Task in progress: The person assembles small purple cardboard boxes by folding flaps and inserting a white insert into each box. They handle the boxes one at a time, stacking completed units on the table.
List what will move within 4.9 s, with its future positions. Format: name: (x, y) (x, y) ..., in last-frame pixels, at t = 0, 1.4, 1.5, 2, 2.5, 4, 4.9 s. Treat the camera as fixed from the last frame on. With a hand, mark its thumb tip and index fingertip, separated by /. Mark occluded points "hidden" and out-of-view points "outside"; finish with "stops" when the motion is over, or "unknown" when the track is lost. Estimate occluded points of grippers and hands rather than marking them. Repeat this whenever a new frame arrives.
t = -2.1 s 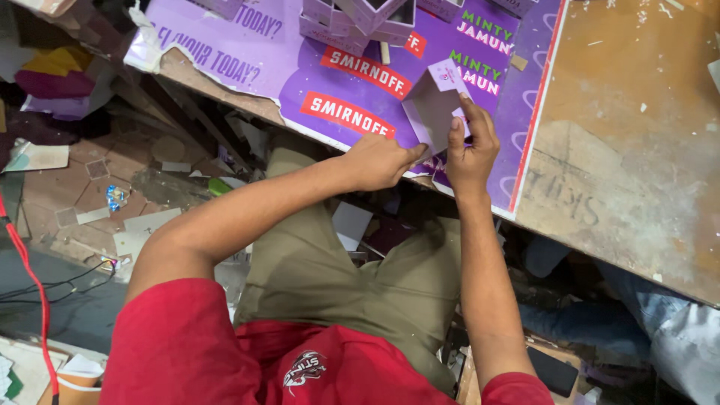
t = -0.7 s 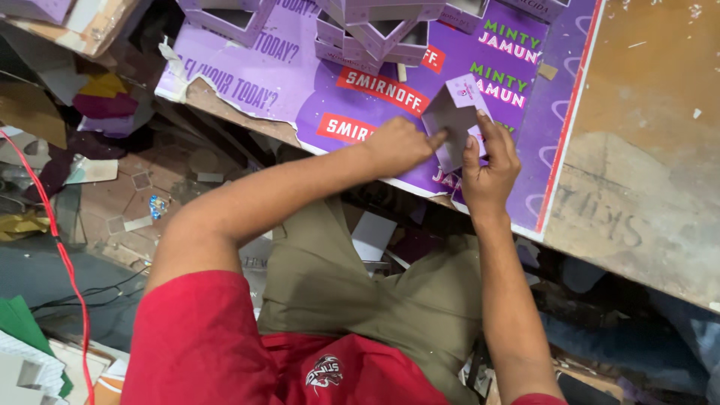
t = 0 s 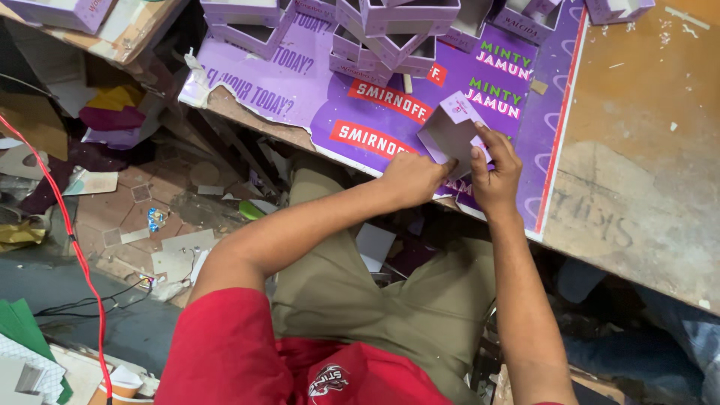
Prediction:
small purple cardboard box: (453, 133) (461, 147) (462, 146) (458, 146) (458, 148) (461, 146) (455, 150)
flat wooden stick with taped tip: hidden (428, 130) (430, 141) (456, 171) (456, 174) (447, 167) (411, 121)
left hand: (439, 179)/(451, 162) (413, 148)/(446, 121) (414, 161)/(450, 132) (438, 182)/(460, 158) (442, 179)/(463, 160) (425, 176)/(449, 157) (401, 136)/(413, 113)
right hand: (471, 146)/(478, 125) (439, 185)/(473, 179) (439, 185)/(473, 180) (437, 186)/(472, 180) (437, 186)/(472, 181) (437, 185)/(471, 179) (433, 189)/(465, 184)

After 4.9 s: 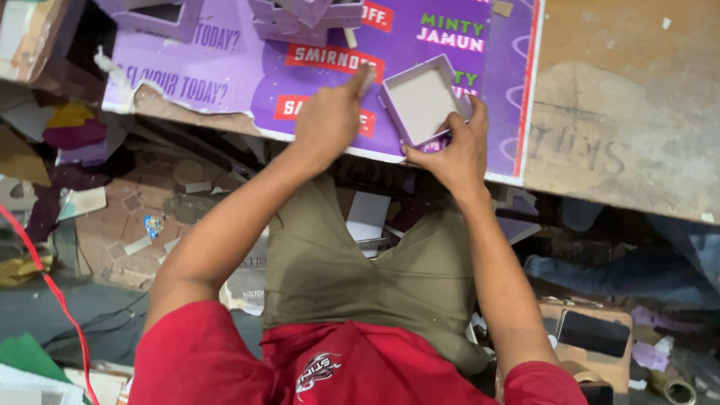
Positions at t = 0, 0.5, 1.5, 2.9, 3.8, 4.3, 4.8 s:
small purple cardboard box: (426, 101) (428, 102) (400, 116) (392, 144) (224, 54) (137, 7) outside
flat wooden stick with taped tip: (366, 79) (405, 133) (395, 110) (321, 112) (220, 40) (171, 5) (204, 28)
left hand: (358, 100)/(368, 69) (402, 151)/(414, 106) (399, 135)/(392, 83) (343, 130)/(332, 102) unknown
right hand: (408, 151)/(443, 139) (414, 153)/(451, 134) (408, 156)/(412, 147) (406, 182)/(406, 177) (358, 203)/(359, 181) (360, 202)/(362, 178) (358, 208)/(357, 184)

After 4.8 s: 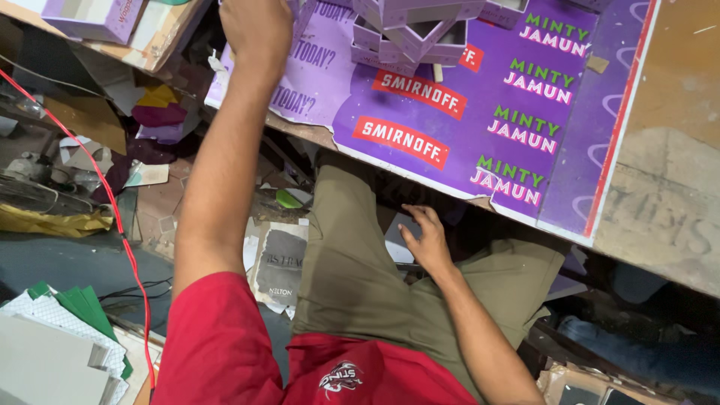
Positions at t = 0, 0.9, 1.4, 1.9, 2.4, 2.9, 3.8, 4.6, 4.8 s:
small purple cardboard box: hidden hidden hidden hidden hidden hidden (568, 44) (518, 121) (508, 124)
flat wooden stick with taped tip: (298, 40) (332, 75) (320, 74) (319, 76) (320, 75) (320, 73) (326, 75) (333, 76) (334, 73)
left hand: outside/(270, 1) (329, 88)/(317, 78) (315, 91)/(309, 87) (311, 94)/(305, 93) (313, 92)/(306, 92) (315, 88)/(308, 91) (325, 85)/(313, 82) (336, 81)/(321, 81) (352, 80)/(323, 76)
right hand: (402, 228)/(405, 206) (405, 227)/(409, 206) (413, 232)/(412, 214) (413, 234)/(404, 222) (406, 236)/(398, 226) (398, 245)/(396, 231) (544, 90)/(563, 59) (508, 126)/(528, 101) (525, 130)/(536, 100)

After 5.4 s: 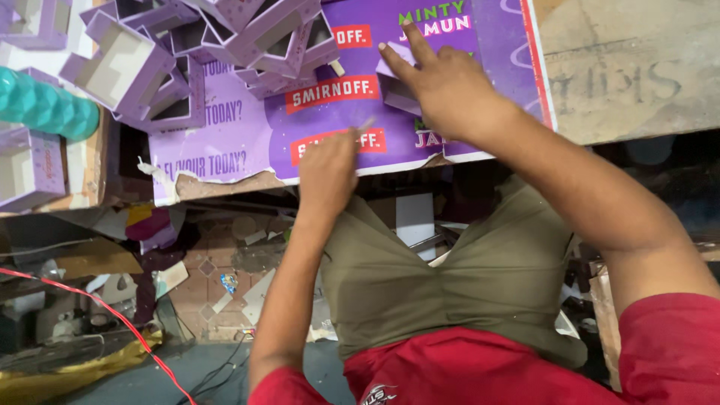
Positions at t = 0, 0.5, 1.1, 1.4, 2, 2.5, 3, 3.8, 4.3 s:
small purple cardboard box: (403, 79) (397, 81) (399, 88) (413, 84) (392, 106) (393, 113) stops
flat wooden stick with taped tip: (363, 128) (379, 142) (399, 160) (407, 168) hidden hidden hidden (277, 151) (290, 179)
left hand: (347, 152)/(351, 134) (377, 132)/(384, 108) (393, 142)/(399, 126) (396, 181)/(401, 159) (349, 105)/(361, 77) (342, 126)/(358, 90) (377, 183)/(391, 151) (335, 125)/(350, 97) (353, 173)/(378, 141)
right hand: (431, 97)/(384, 47) (401, 94)/(378, 48) (409, 90)/(381, 43) (399, 69)/(403, 8) (397, 155)/(410, 122) (391, 166)/(417, 137) (395, 161)/(418, 139) stops

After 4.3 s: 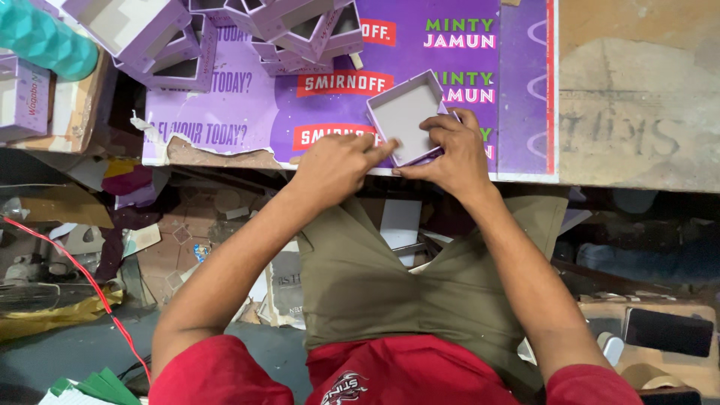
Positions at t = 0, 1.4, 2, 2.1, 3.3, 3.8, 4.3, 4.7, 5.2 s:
small purple cardboard box: (408, 118) (402, 139) (406, 137) (409, 135) (407, 133) (367, 149) (260, 82) (173, 27) (160, 30)
flat wooden stick with taped tip: (299, 160) (391, 94) (392, 89) (418, 117) (375, 159) (342, 196) (120, 91) (133, 29) (114, 36)
left hand: (363, 168)/(395, 141) (381, 111)/(392, 77) (389, 99)/(399, 71) (411, 131)/(420, 103) (373, 167)/(381, 132) (333, 203)/(336, 178) (133, 93)/(108, 72) (138, 26)/(127, 33) (118, 53)/(115, 45)
right hand: (405, 171)/(432, 151) (431, 153)/(414, 140) (442, 157)/(422, 138) (441, 156)/(421, 143) (401, 175)/(405, 172) (393, 204)/(397, 192) (427, 215)/(426, 210) (430, 211)/(428, 203) (425, 210)/(424, 200)

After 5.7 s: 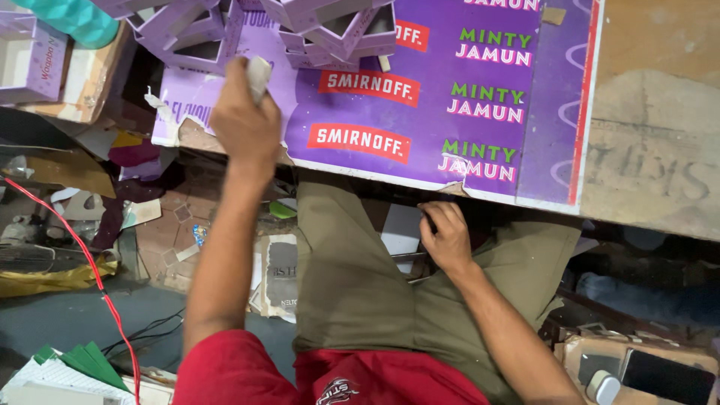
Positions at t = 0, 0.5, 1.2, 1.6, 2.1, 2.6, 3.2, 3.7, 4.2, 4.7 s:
flat wooden stick with taped tip: (257, 82) (288, 102) (290, 106) (290, 109) (295, 97) (331, 180) (396, 233) (414, 204) (414, 195) (420, 190)
left hand: (254, 84)/(244, 58) (291, 116)/(281, 107) (291, 118)/(283, 113) (289, 119)/(282, 114) (289, 107)/(282, 103) (343, 159)/(340, 155) (384, 185)/(381, 178) (399, 188)/(395, 203) (413, 202)/(417, 220) (416, 207)/(412, 223)
right hand: (426, 217)/(424, 207) (423, 214)/(423, 207) (410, 221)/(409, 214) (396, 233)/(394, 227) (394, 246)/(387, 237) (404, 212)/(400, 205) (399, 206)/(386, 222) (433, 197)/(435, 200) (407, 201)/(398, 217) (414, 196)/(406, 214)

